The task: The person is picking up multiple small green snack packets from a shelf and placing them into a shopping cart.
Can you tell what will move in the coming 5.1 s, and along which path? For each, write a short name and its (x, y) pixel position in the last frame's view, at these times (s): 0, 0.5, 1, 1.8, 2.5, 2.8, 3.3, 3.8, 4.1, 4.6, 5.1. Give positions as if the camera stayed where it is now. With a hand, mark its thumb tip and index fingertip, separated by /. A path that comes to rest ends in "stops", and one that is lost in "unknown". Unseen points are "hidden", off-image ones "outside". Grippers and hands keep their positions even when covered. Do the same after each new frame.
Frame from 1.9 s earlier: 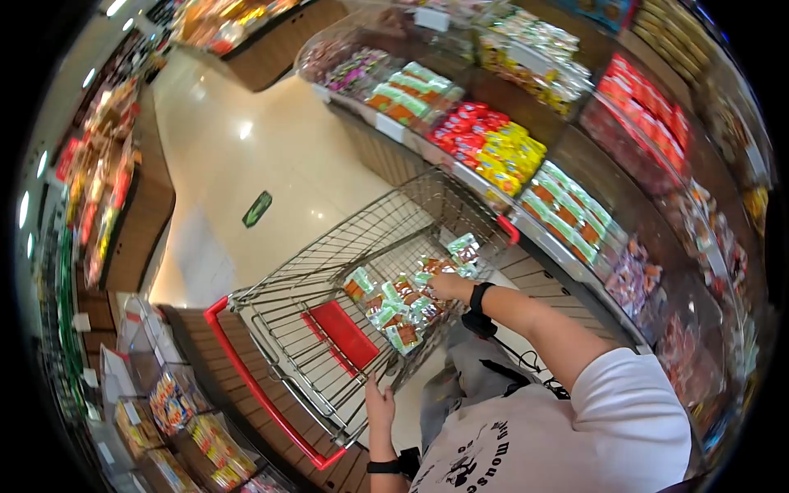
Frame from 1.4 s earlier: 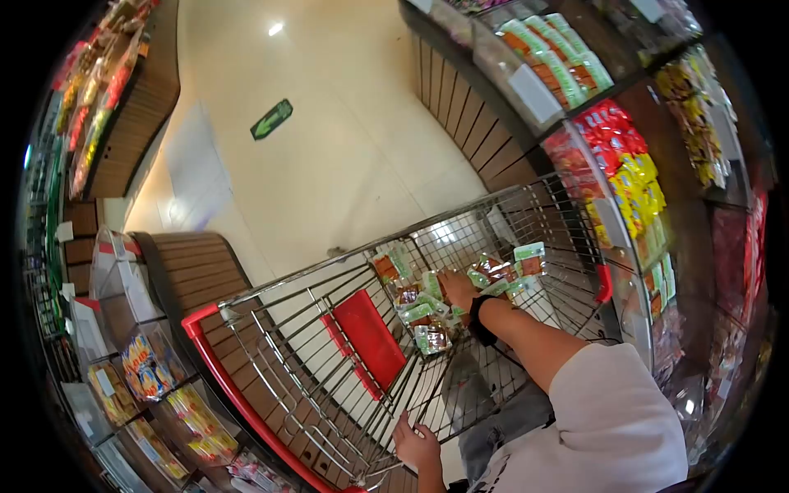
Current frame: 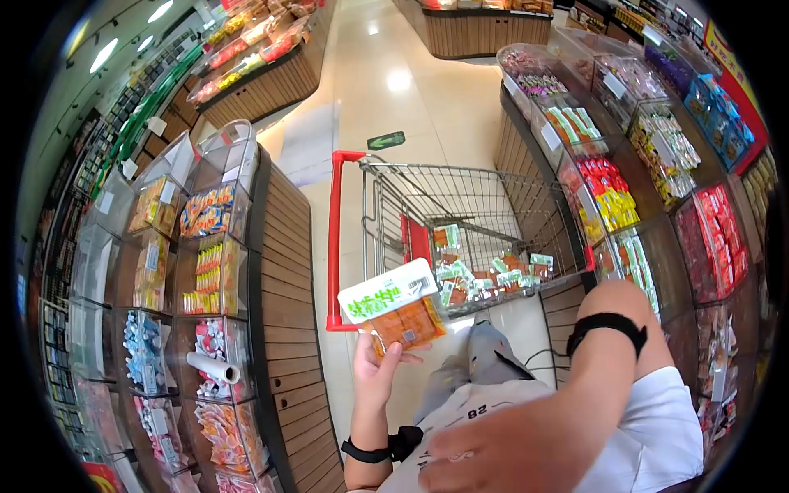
green and white snack packet: (394, 308) (387, 352) (400, 356) (496, 359) (641, 256) (635, 251) stops
green and white snack packet: (540, 266) (540, 266) (540, 266) (540, 266) (540, 266) (540, 266) (540, 266) (540, 266) (536, 264) (532, 274) (533, 223)
left hand: (397, 342)/(389, 316) (392, 397)/(379, 362) (407, 401)/(394, 365) (482, 364)/(502, 359) (533, 266)/(533, 270) (540, 248)/(536, 254) (508, 266)/(507, 267) (478, 278)/(475, 272) (476, 277)/(477, 270) (476, 280)/(477, 276) (480, 275)/(476, 270)
right hand: outside/(452, 491) outside unknown

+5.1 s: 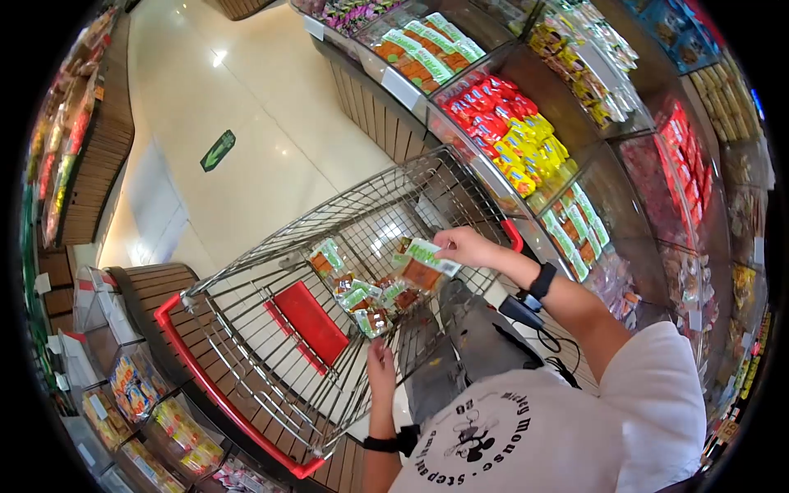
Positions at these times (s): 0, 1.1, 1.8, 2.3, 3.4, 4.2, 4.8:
green and white snack packet: (423, 265) (459, 342) (583, 219) (588, 214) hidden (586, 215) (586, 215)
green and white snack packet: hidden hidden hidden hidden (409, 249) (441, 265) (701, 347)
left hand: (387, 352)/(379, 342) (490, 363)/(489, 384) (572, 248)/(574, 244) (577, 234)/(579, 233) (361, 373)/(357, 366) (404, 300)/(411, 291) (691, 345)/(692, 332)
right hand: (439, 259)/(438, 250) (500, 373)/(485, 354) (589, 225)/(586, 231) (593, 223)/(596, 228) (423, 250)/(421, 239) (478, 265)/(482, 264) (659, 377)/(645, 370)

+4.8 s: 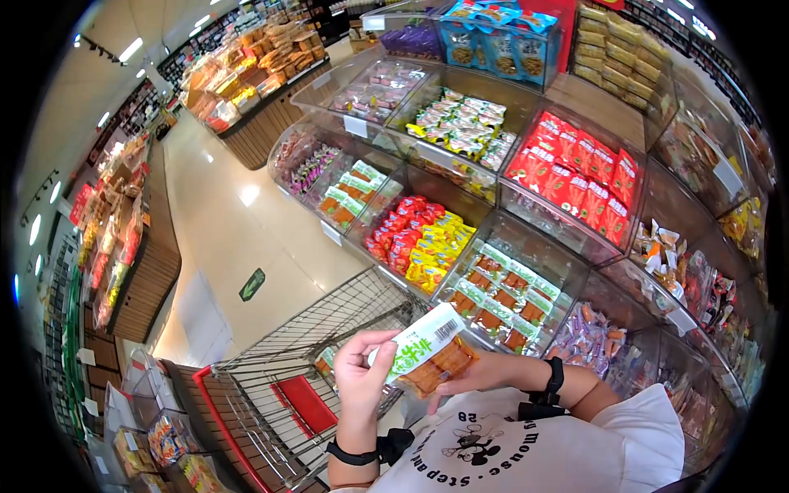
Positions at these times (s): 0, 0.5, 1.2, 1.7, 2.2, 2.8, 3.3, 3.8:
green and white snack packet: (429, 351) (482, 307) (520, 304) (541, 296) stops
left hand: (392, 346)/(393, 336) (476, 339)/(457, 303) (500, 312)/(492, 305) (410, 379)/(410, 376) (392, 398)/(393, 395) (361, 384)/(364, 382) (354, 378)/(355, 377) (358, 398)/(360, 397)
right hand: (438, 394)/(422, 387) (496, 324)/(494, 287) (510, 286)/(512, 281) (540, 276)/(540, 274) (530, 303)/(532, 290) (442, 291)/(444, 282) (378, 347)/(369, 343) (383, 346)/(377, 346)

